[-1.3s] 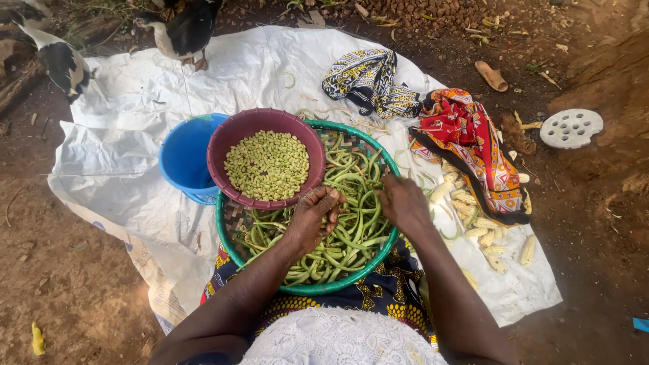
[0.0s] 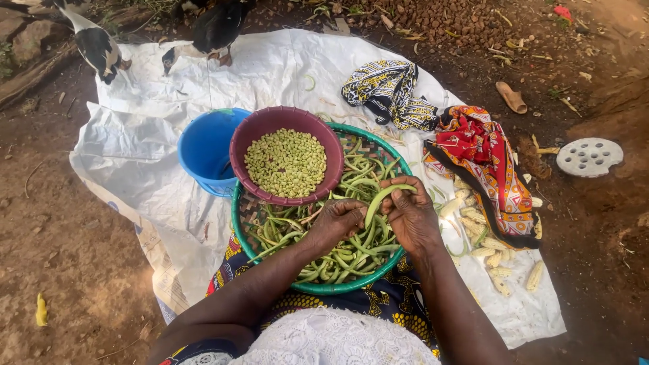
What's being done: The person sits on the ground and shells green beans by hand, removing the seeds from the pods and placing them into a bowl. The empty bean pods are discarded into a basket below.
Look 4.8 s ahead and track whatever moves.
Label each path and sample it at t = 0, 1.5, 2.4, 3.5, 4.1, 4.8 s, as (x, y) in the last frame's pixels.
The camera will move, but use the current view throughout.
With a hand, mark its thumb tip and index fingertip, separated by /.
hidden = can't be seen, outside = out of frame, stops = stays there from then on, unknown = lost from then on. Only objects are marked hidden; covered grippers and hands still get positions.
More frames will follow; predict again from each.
green bean pod: (382, 194) (374, 190) (377, 187) (349, 207) (367, 190) (372, 203)
left hand: (360, 211)/(369, 214) (361, 204)/(359, 207) (359, 202)/(364, 205) (346, 184)/(354, 202) (357, 200)/(365, 202) (361, 208)/(370, 206)
right hand: (396, 190)/(396, 181) (366, 203)/(361, 203) (367, 205)/(363, 196) (362, 209)/(353, 211) (379, 195)/(374, 200) (377, 201)/(365, 194)

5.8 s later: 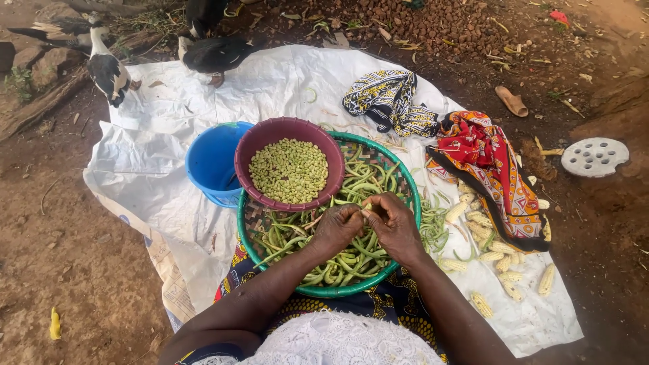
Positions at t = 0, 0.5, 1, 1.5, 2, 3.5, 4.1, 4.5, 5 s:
green bean pod: (366, 208) (364, 208) (361, 207) (406, 202) hidden hidden hidden hidden hidden
handful of shelled beans: hidden hidden hidden hidden (340, 217) (15, 257) hidden hidden hidden
left hand: (360, 213)/(362, 228) (363, 206)/(364, 220) (361, 205)/(366, 215) (368, 220)/(376, 221) (346, 187)/(357, 204) outside (47, 256)/(6, 222) (320, 214)/(314, 170) (497, 349)/(514, 300)
right hand: (369, 207)/(365, 200) (368, 209)/(363, 199) (368, 211)/(361, 199) (402, 201)/(406, 198) (358, 250)/(357, 236) (357, 253)/(364, 248) (374, 264)/(369, 262) (361, 259)/(357, 249) (363, 248)/(366, 247)

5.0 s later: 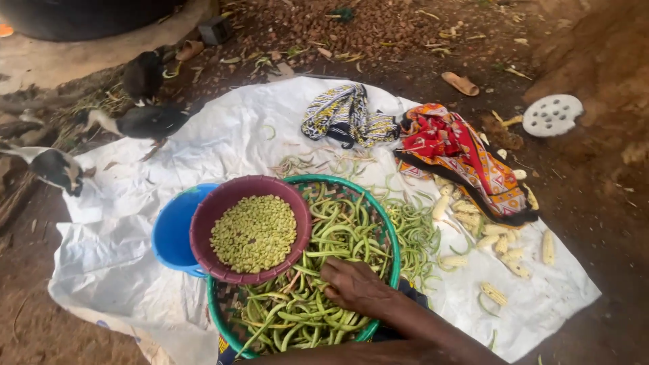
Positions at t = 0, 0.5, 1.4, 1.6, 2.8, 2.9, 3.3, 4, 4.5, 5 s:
green bean pod: hidden (343, 242) (329, 251) (329, 254) (329, 248) (331, 248) (328, 248) (327, 255) (326, 249) (322, 253)
left hand: outside/(472, 319) (297, 243)/(307, 240) (330, 262)/(323, 270) (325, 259)/(328, 269) (319, 259)/(323, 265) (317, 257)/(325, 265) (326, 255)/(328, 268) (319, 252)/(320, 260) (319, 252)/(320, 259) (313, 248)/(316, 249)
right hand: (331, 285)/(333, 283) (339, 244)/(340, 243) (335, 249)/(337, 243) (331, 246)/(333, 237) (327, 252)/(323, 256) (330, 250)/(329, 253) (329, 251)/(327, 258) (327, 257)/(324, 259) (334, 256)/(333, 241) (330, 249)/(322, 245)

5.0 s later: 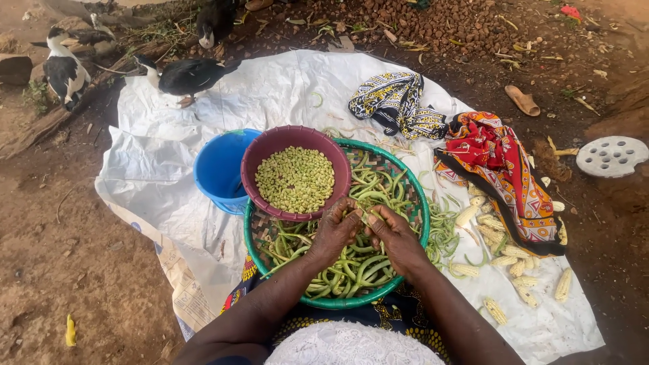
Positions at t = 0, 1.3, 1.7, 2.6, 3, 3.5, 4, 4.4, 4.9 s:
green bean pod: hidden hidden hidden (383, 210) (383, 209) (382, 211) (375, 204) (365, 204) (368, 208)
handful of shelled beans: hidden (321, 207) (286, 185) hidden hidden hidden hidden hidden hidden
left hand: (358, 210)/(359, 211) (315, 179)/(332, 189) (273, 162)/(290, 163) (367, 215)/(371, 217) (368, 221)/(371, 222) (371, 228)/(370, 226) (359, 218)/(358, 225) (368, 211)/(362, 211) (366, 214)/(365, 214)
right hand: (375, 213)/(365, 209) (379, 239)/(364, 241) (368, 249)/(360, 237) (392, 203)/(394, 210) (391, 203)/(393, 211) (391, 204)/(388, 209) (371, 217)/(369, 218) (374, 215)/(371, 206) (367, 225)/(375, 200)

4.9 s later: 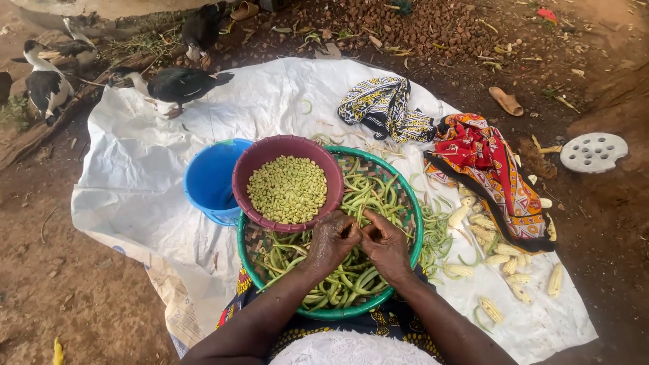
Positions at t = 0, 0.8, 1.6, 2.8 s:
green bean pod: (360, 216) (375, 213) (368, 219) (372, 232)
left hand: (359, 221)/(357, 222) (361, 223)/(356, 233) (357, 225)/(349, 238) (355, 234)/(366, 233)
right hand: (360, 233)/(367, 208) (367, 222)/(366, 225) (366, 219)/(367, 226) (389, 213)/(382, 201)

